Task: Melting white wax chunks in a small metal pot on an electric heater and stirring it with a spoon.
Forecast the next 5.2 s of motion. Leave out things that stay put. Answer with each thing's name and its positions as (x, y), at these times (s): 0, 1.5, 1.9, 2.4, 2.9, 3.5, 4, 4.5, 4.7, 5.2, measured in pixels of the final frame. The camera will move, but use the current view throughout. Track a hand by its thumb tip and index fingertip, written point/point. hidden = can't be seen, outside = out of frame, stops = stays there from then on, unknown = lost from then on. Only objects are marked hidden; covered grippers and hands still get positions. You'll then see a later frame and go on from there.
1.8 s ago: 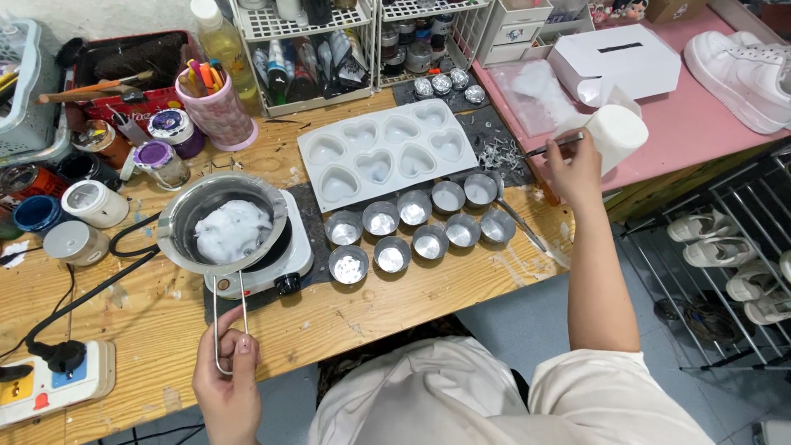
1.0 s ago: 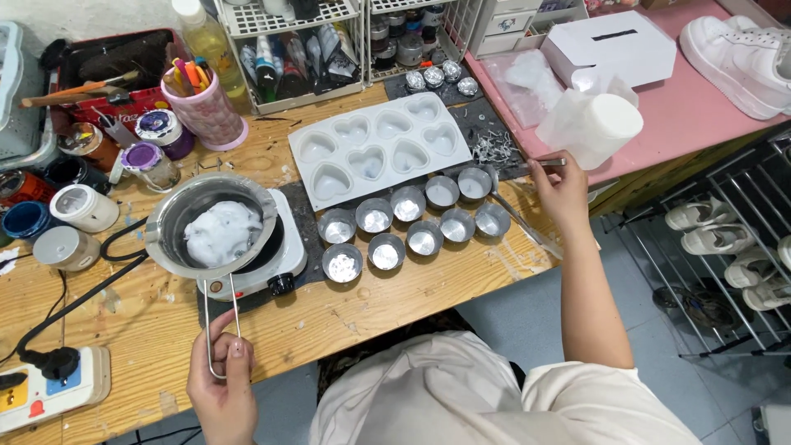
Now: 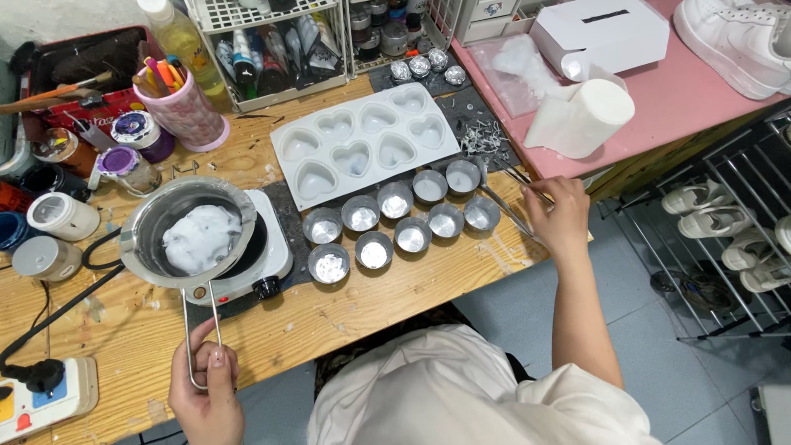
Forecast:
metal spoon: (523, 182) (170, 232) (168, 240) (179, 235) (173, 239) (174, 244) (191, 220) (183, 215) (212, 189) (186, 213)
left hand: (220, 347)/(211, 324) (218, 351)/(180, 317) (238, 341)/(182, 314) (229, 337)/(184, 310) stops
right hand: (525, 192)/(533, 190) (180, 236)/(183, 227) (172, 242)/(173, 231) (184, 233)/(194, 226) (180, 237)/(188, 230) (178, 248)/(189, 235) (161, 189)/(189, 198) (162, 183)/(186, 197) (186, 127)/(213, 161) (179, 189)/(196, 193)

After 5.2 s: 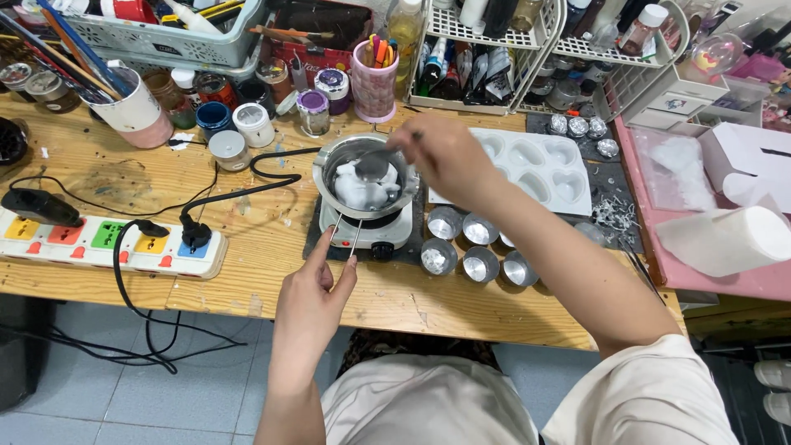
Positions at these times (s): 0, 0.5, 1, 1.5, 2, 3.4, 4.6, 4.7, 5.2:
metal spoon: (387, 156) (391, 176) (398, 156) (393, 162) (382, 162) (370, 161) (383, 149) (384, 148) (382, 141)
right hand: (397, 135)/(399, 144) (382, 164)/(399, 162) (416, 137)/(411, 150) (396, 172)/(408, 170) (389, 164)/(391, 162) (374, 149)/(386, 159) (391, 138)/(394, 141) stops

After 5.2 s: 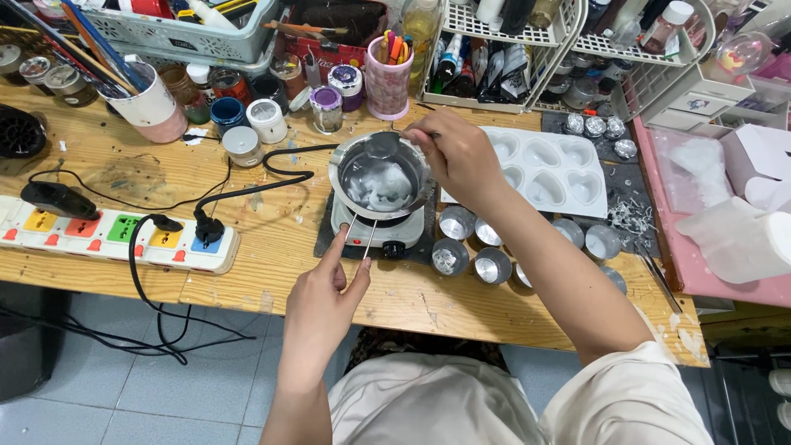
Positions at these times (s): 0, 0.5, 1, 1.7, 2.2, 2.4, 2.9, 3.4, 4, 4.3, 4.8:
metal spoon: (397, 138) (383, 153) (380, 159) (378, 165) (386, 178) (382, 182) (389, 183) (408, 176) (546, 184) (700, 223) (684, 217)
left hand: (368, 266)/(345, 230) (368, 267)/(345, 230) (369, 267)/(346, 227) (370, 267)/(347, 228) (370, 267)/(346, 230) (370, 267)/(346, 230) (369, 268)/(345, 230) (369, 269)/(345, 229) (366, 274)/(341, 236) (355, 275)/(333, 235) (355, 270)/(329, 235)
right hand: (410, 135)/(414, 134) (396, 149)/(393, 149) (379, 130)/(389, 137) (389, 124)/(389, 148) (400, 161)/(397, 168) (394, 176)/(399, 176) (404, 175)/(403, 177) (455, 146)/(429, 162) (627, 179)/(584, 183) (760, 239)/(725, 232) (730, 235)/(709, 229)

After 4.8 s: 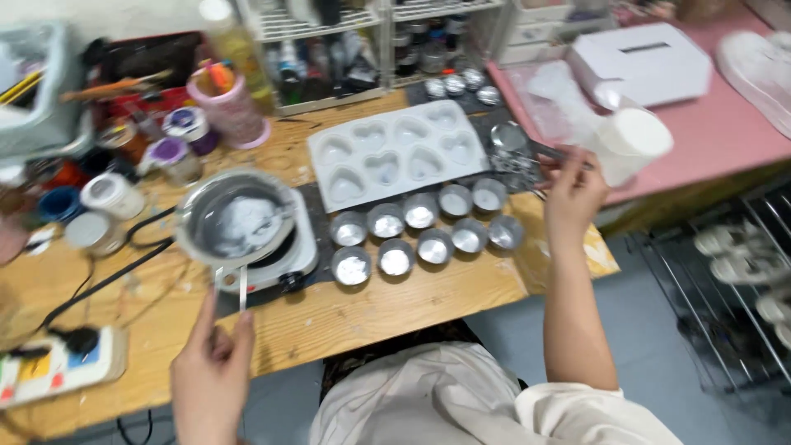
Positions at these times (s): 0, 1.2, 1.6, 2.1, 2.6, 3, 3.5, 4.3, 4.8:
metal spoon: (535, 147) (251, 186) (234, 236) (254, 241) (240, 224) (241, 204) (233, 211) (247, 186) (247, 179)
left hand: (247, 319)/(210, 295) (259, 313)/(222, 283) (259, 313)/(222, 283) (259, 312)/(222, 283) (258, 312)/(221, 282) (261, 312)/(224, 284) (260, 313)/(223, 283) (261, 313)/(222, 285) (292, 306)/(234, 280)
right hand: (573, 150)/(559, 150) (268, 173)/(265, 181) (264, 255)/(252, 246) (271, 247)/(271, 240) (259, 221)/(258, 219) (259, 212)/(260, 206) (247, 216)/(247, 209) (245, 179)/(253, 179) (250, 156)/(260, 159)

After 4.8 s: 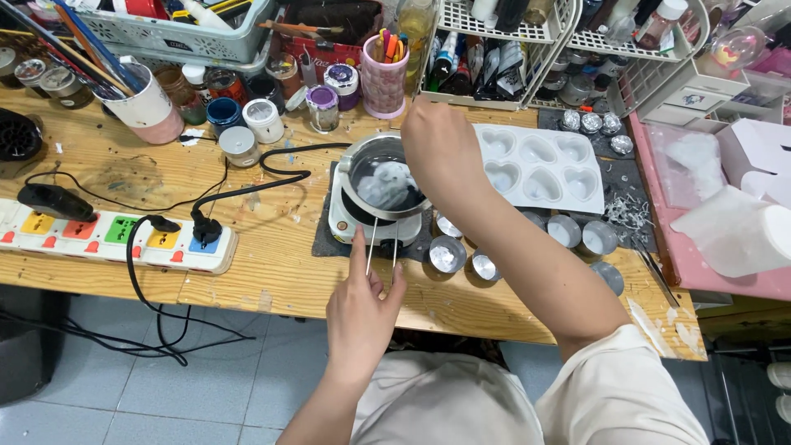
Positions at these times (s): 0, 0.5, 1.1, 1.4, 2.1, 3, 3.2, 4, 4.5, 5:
metal spoon: (403, 145) (392, 140) (346, 165) (357, 189) (394, 181) (379, 200) (388, 190) (352, 171) (380, 177) (399, 153)
left hand: (402, 272)/(357, 230) (399, 270)/(367, 231) (373, 267)/(351, 224) (372, 269)/(349, 227) (374, 268)/(350, 229) (374, 269)/(350, 230) (372, 269)/(350, 229) (369, 270)/(350, 225) (368, 270)/(350, 228) (371, 262)/(349, 223)
right hand: (415, 125)/(422, 130) (379, 92)/(394, 104) (328, 147)/(350, 141) (355, 188)/(354, 177) (442, 206)/(405, 202) (421, 219)/(389, 214) (413, 203)/(397, 193) (338, 155)/(352, 152) (418, 197)/(399, 192) (428, 163)/(413, 157)

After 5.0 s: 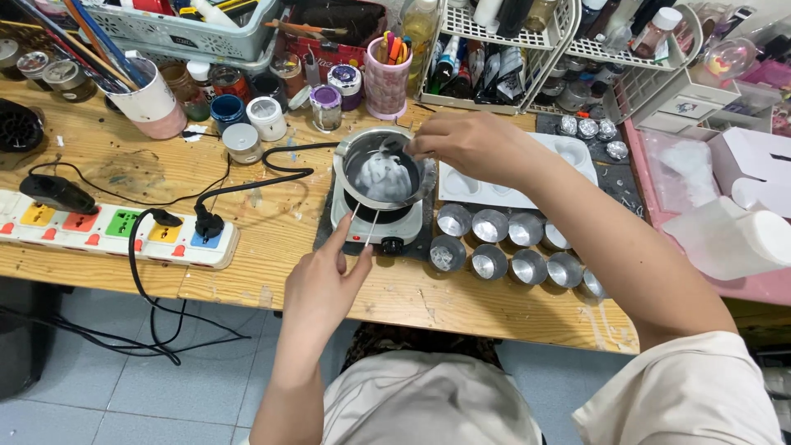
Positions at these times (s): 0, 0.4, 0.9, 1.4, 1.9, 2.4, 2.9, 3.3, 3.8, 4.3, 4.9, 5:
metal spoon: (400, 148) (411, 157) (405, 176) (419, 171) (391, 143) (353, 144) (379, 155) (416, 145) (430, 172) (429, 176) (426, 158) (425, 153)
left hand: (370, 255)/(349, 216) (366, 245)/(346, 216) (372, 247)/(349, 217) (362, 250)/(346, 219) (361, 251)/(344, 219) (356, 250)/(342, 216) (355, 250)/(342, 216) (360, 253)/(345, 218) (364, 254)/(347, 221) stops
right hand: (428, 158)/(414, 152) (428, 172)/(422, 164) (399, 165)/(412, 169) (418, 139)/(429, 140) (382, 125)/(391, 121) (341, 130)/(353, 128) (395, 164)/(389, 156) (423, 111)/(421, 129) (427, 131)/(431, 149) (435, 141)/(431, 160) (450, 127)/(445, 140) (452, 122)/(446, 134)

